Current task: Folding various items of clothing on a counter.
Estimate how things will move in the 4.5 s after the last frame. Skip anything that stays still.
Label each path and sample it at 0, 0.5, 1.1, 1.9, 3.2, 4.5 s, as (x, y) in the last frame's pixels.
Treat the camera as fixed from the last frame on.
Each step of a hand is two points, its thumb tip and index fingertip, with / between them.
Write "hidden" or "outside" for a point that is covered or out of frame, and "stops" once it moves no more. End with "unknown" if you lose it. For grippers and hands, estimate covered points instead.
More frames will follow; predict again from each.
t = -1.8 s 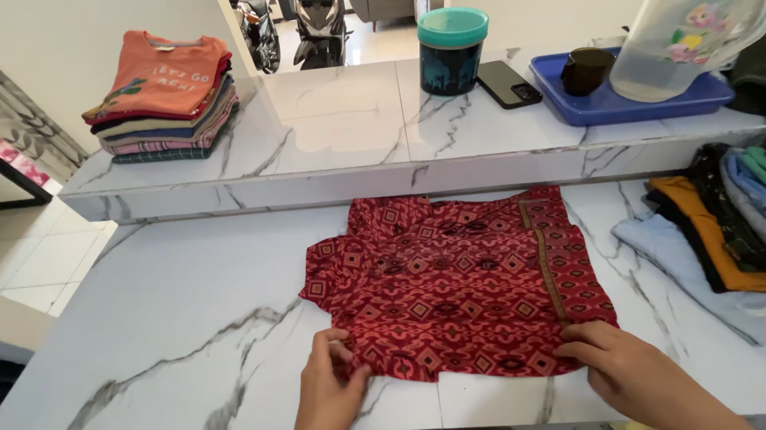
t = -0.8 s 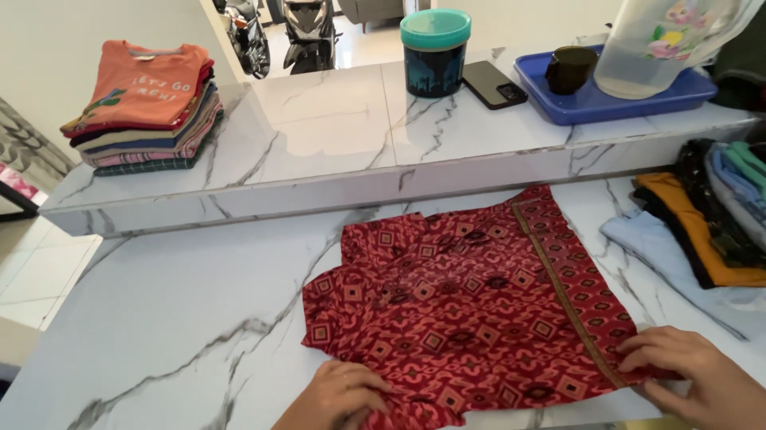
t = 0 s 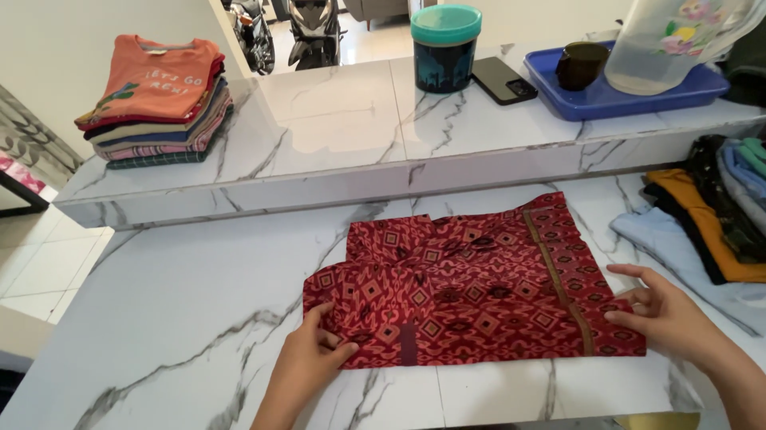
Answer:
red patterned batik shirt: (469, 290) (451, 296) (456, 301) (456, 299) (470, 304) (468, 308)
left hand: (353, 348)/(328, 306) (417, 366)/(398, 313) (401, 267)/(388, 238) (377, 297)/(368, 268) (350, 313)/(353, 305) (407, 308)/(404, 307)
right hand: (606, 313)/(610, 272) (534, 339)/(527, 285) (495, 239)/(483, 219) (499, 254)/(501, 246) (602, 287)/(582, 274) (532, 308)/(525, 298)

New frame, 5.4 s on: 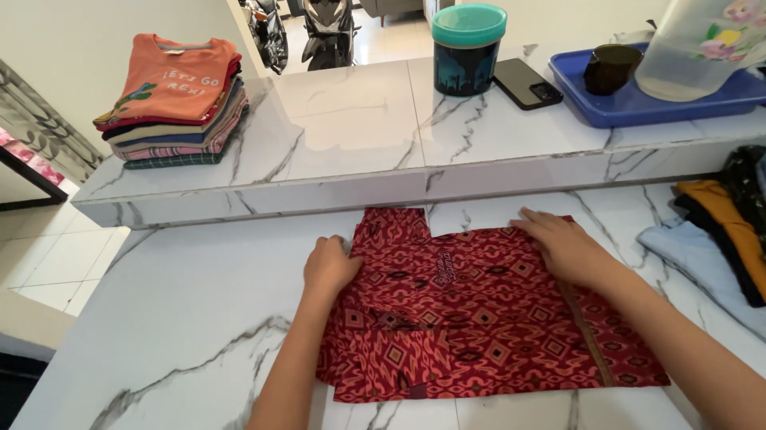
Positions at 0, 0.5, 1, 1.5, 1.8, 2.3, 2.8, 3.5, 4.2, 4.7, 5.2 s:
red patterned batik shirt: (485, 313) (481, 320) (476, 329) (479, 327) (479, 329) (465, 329) (473, 334) (463, 333) (471, 330) (464, 332) (464, 328)
left hand: (360, 258)/(340, 246) (352, 266)/(356, 261) (335, 295)/(345, 285) (318, 305)/(313, 311) (299, 320)/(301, 308) (290, 304)/(295, 301) (342, 340)/(316, 335) (332, 331)/(318, 315) (360, 318)/(359, 292) (350, 341)/(355, 330) (431, 326)/(412, 283)
right hand: (543, 246)/(514, 221) (557, 252)/(559, 239) (579, 303)/(554, 281) (407, 334)/(395, 321) (369, 315)/(356, 308) (372, 312)/(363, 303) (371, 312)/(353, 305) (386, 290)/(352, 286) (414, 302)/(413, 293) (415, 335)/(407, 305) (438, 322)/(444, 268)

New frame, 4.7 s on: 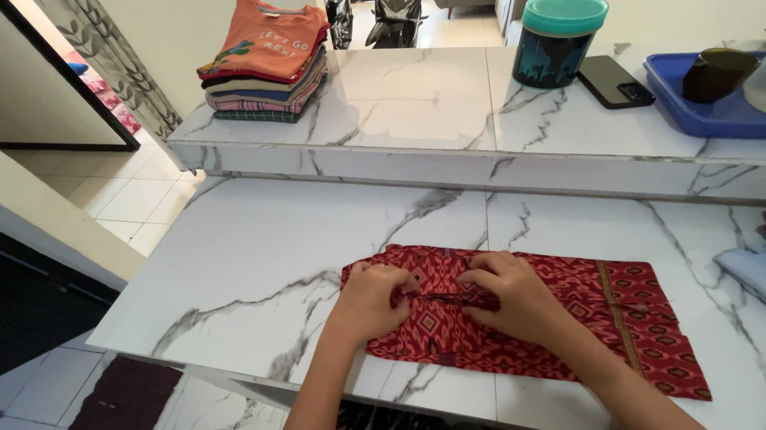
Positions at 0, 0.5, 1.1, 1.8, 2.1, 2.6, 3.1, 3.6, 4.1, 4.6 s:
red patterned batik shirt: (517, 317) (512, 315) (512, 311) (544, 323) (492, 327) (486, 322) (482, 320) (466, 314) (459, 298) (346, 204)
left hand: (403, 304)/(410, 295) (483, 305)/(469, 261) (542, 332)/(518, 271) (485, 266)/(495, 261) (442, 263)/(456, 266) (460, 305)/(451, 276) (483, 302)/(486, 267) (423, 305)/(393, 304) (413, 290)/(391, 286) (286, 198)/(272, 156)
right hand: (468, 310)/(464, 280) (487, 305)/(500, 254) (625, 293)/(675, 315) (598, 247)/(611, 241) (467, 277)/(482, 285) (501, 342)/(494, 287) (490, 342)/(497, 284) (484, 284)/(500, 246) (475, 273)/(486, 253) (386, 182)/(394, 146)

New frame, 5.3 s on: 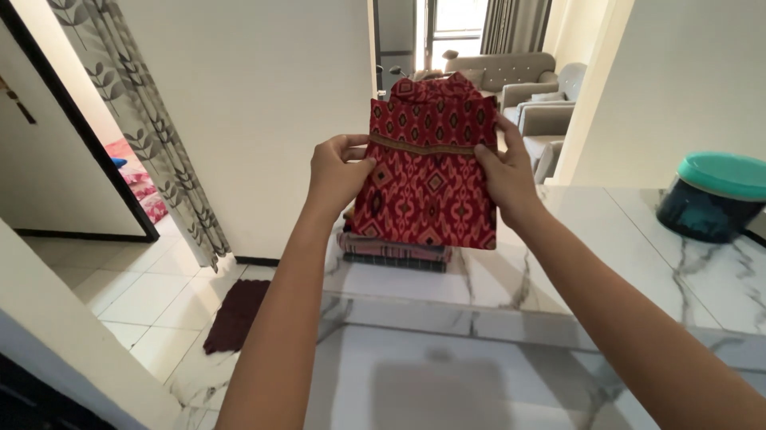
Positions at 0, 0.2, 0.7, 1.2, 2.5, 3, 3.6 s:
red patterned batik shirt: (429, 167) (416, 160) (419, 188) (410, 186) (394, 187) stops
left hand: (373, 160)/(371, 141) (360, 143)/(354, 125) (358, 175)/(358, 157) (394, 176)/(384, 158) (505, 286)/(495, 231) outside/(749, 315) outside
right hand: (478, 148)/(489, 111) (455, 139)/(465, 110) (445, 161)/(457, 144) (393, 185)/(395, 163) (492, 235)/(488, 223) outside/(765, 325) outside

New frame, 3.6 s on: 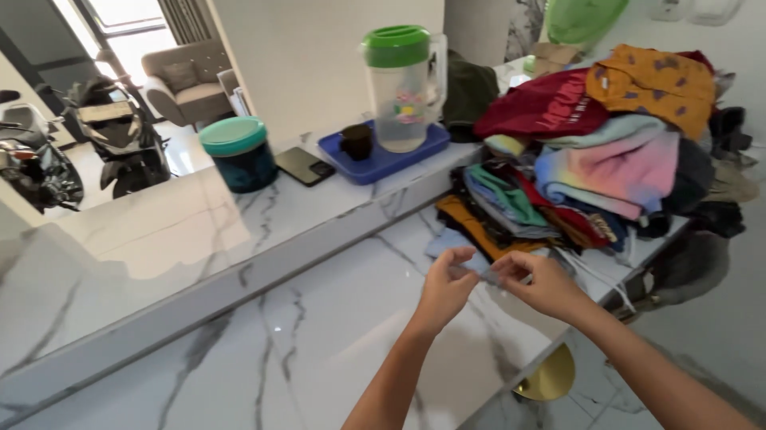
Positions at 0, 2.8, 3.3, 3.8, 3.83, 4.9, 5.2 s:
pastel tie-dye hoodie: (608, 167) hidden (271, 179) outside outside (316, 385) (340, 382)
folded maroon garment: (545, 105) (545, 105) (545, 105) (545, 105) (545, 105) (450, 209) (507, 202)
right hand: (502, 280)/(496, 271) (463, 153)/(455, 75) (391, 110)/(401, 122) outside outside (461, 192)/(453, 167) (492, 157)/(495, 129)

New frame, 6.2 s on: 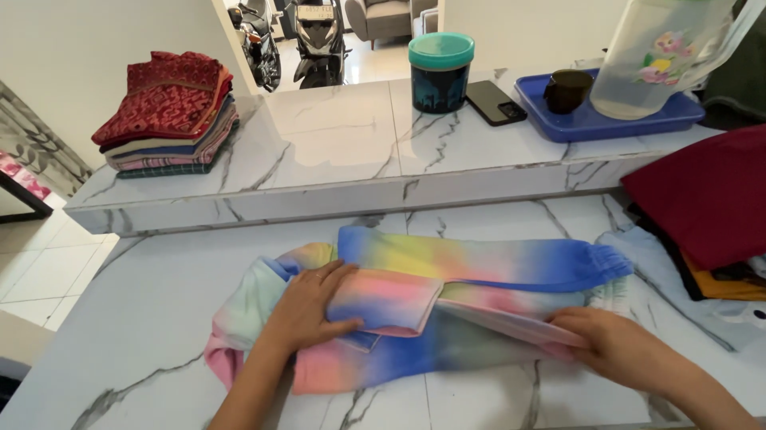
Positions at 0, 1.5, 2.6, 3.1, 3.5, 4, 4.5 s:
pastel tie-dye hoodie: (413, 313) (426, 314) (415, 313) (425, 313) (423, 319) (427, 319) (430, 318)
left hand: (356, 320)/(350, 266) (360, 240)/(350, 215) (308, 311)/(306, 265) (335, 313)/(329, 289) (319, 391)/(321, 384) (369, 366)/(367, 320) (343, 337)/(343, 322)
right hand: (572, 352)/(544, 327) (440, 257)/(448, 250) (627, 380)/(612, 350) (617, 333)/(631, 281) (618, 312)/(642, 280) (482, 352)/(480, 297) (387, 344)/(370, 322)

